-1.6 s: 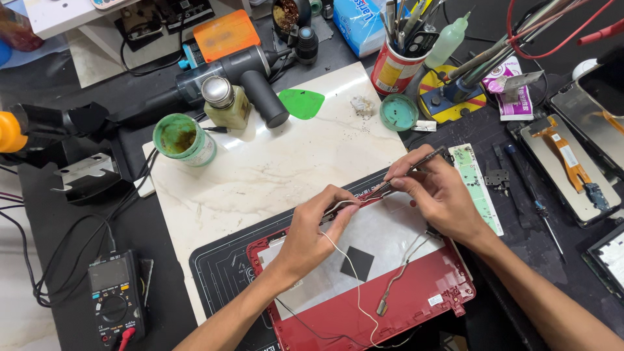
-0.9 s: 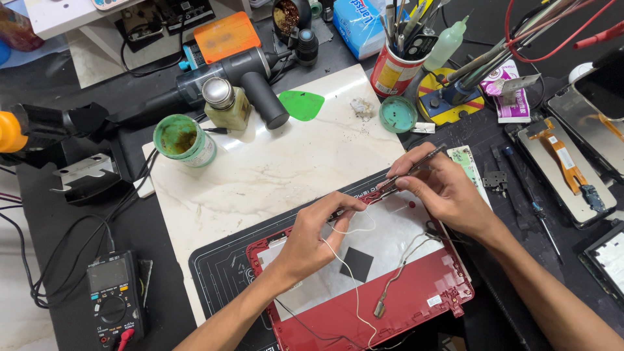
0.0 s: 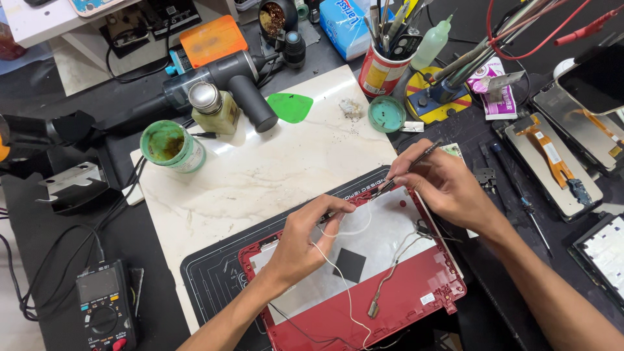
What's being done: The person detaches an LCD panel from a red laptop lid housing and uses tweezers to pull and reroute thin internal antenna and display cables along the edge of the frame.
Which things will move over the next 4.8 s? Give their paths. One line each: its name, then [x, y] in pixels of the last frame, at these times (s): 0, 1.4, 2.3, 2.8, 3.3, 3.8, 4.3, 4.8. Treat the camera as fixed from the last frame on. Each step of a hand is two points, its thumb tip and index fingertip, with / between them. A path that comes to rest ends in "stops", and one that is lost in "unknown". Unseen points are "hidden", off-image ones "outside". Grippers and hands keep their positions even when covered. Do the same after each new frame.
metal tweezers: [408, 168] [418, 160] [408, 186] [422, 188] [439, 224] [400, 196] [395, 196] [392, 202]
thin white antenna cable: [328, 260] [325, 258] [324, 249] [322, 246] stops
display cable with metal connector: [405, 245] [401, 245] [404, 253] [397, 261] stops
left hand: [336, 221]/[348, 209] [329, 211]/[337, 206] [324, 202]/[331, 200] stops
right hand: [403, 179]/[400, 172] [412, 170]/[408, 164] [407, 194]/[403, 194] [415, 201]/[412, 192] [416, 222]/[421, 211] [392, 208]/[388, 196] [388, 206]/[385, 195] [392, 210]/[385, 203]

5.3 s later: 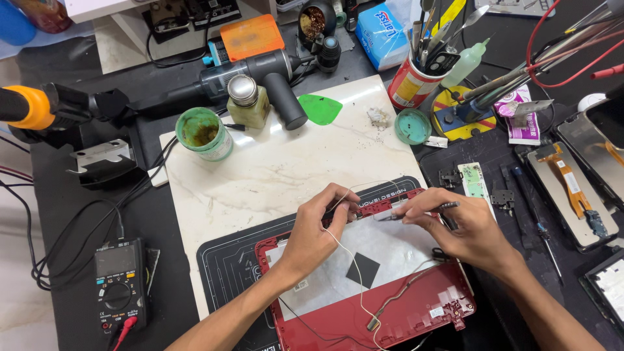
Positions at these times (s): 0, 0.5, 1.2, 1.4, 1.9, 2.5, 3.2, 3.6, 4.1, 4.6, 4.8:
metal tweezers: [419, 213] [424, 213] [428, 214] [411, 232] [437, 208] [386, 234] [384, 235] [385, 227] [382, 240] [430, 239] [440, 272]
thin white antenna cable: [341, 245] [340, 244] [342, 246] [342, 246] [331, 248] [307, 262] [307, 269] stops
display cable with metal connector: [419, 269] [419, 269] [417, 270] [417, 270] [409, 283] [409, 283] [409, 283] [409, 283] [405, 288] [398, 291] [406, 285]
left hand: [346, 204]/[356, 201] [346, 204]/[356, 201] [346, 204]/[356, 201] [346, 204]/[356, 201] [332, 204]/[342, 201] [298, 216]/[310, 212] stops
right hand: [414, 220]/[411, 213] [416, 221]/[415, 214] [420, 225]/[419, 221] [413, 241]/[410, 237] [417, 220]/[421, 207] [382, 240]/[377, 233] [382, 240]/[376, 235] [379, 234]/[377, 228] [381, 245]/[375, 239] [416, 253]/[411, 240] [443, 283]/[436, 271]

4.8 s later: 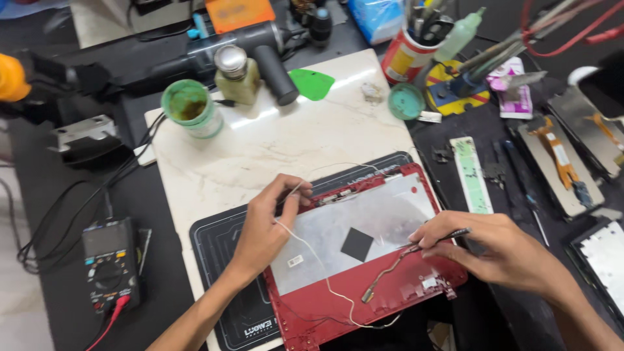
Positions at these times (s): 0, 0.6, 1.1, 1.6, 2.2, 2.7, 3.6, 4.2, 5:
metal tweezers: [435, 241] [450, 235] [395, 215] [418, 202] [374, 229] [484, 173] [486, 157] [414, 183] [278, 260]
thin white antenna cable: [302, 241] [298, 238] [299, 237] [311, 238] [318, 234] [427, 165] [419, 176] [384, 177] [384, 177]
display cable with metal connector: [402, 254] [401, 249] [356, 224] [370, 198] stops
thin black antenna cable: [320, 318] [320, 318] [320, 318] [320, 318] [320, 318] [406, 246] [389, 241] [395, 264] [337, 290]
left hand: [298, 193]/[308, 189] [298, 194]/[308, 190] [296, 198]/[306, 190] [299, 202]/[303, 185] [300, 207]/[302, 184] [255, 241]/[261, 206] [371, 260]/[370, 226] [334, 297]/[325, 288] [228, 249]/[228, 234]
right hand: [438, 251]/[431, 240] [446, 243]/[443, 236] [396, 222]/[390, 211] [409, 213]/[412, 199] [373, 236]/[372, 227] [398, 166]/[393, 159] [470, 166]/[481, 153] [409, 195]/[417, 179] [288, 275]/[285, 264]

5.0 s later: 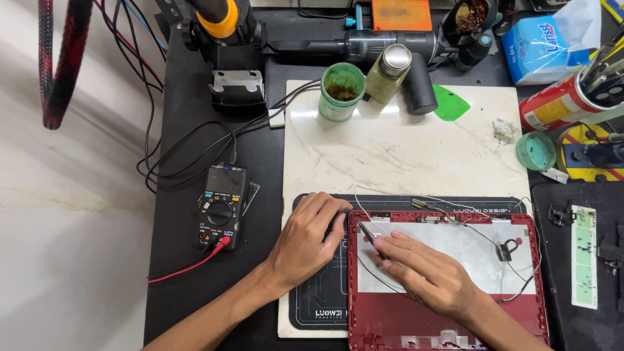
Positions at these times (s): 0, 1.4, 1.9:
metal tweezers: [382, 251] [415, 267] [601, 275]
left hand: [339, 222]/[346, 209] [349, 227]/[359, 204] [358, 224]/[370, 210]
right hand: [388, 268]/[390, 257] [434, 292]/[433, 280] [577, 268]/[585, 261]

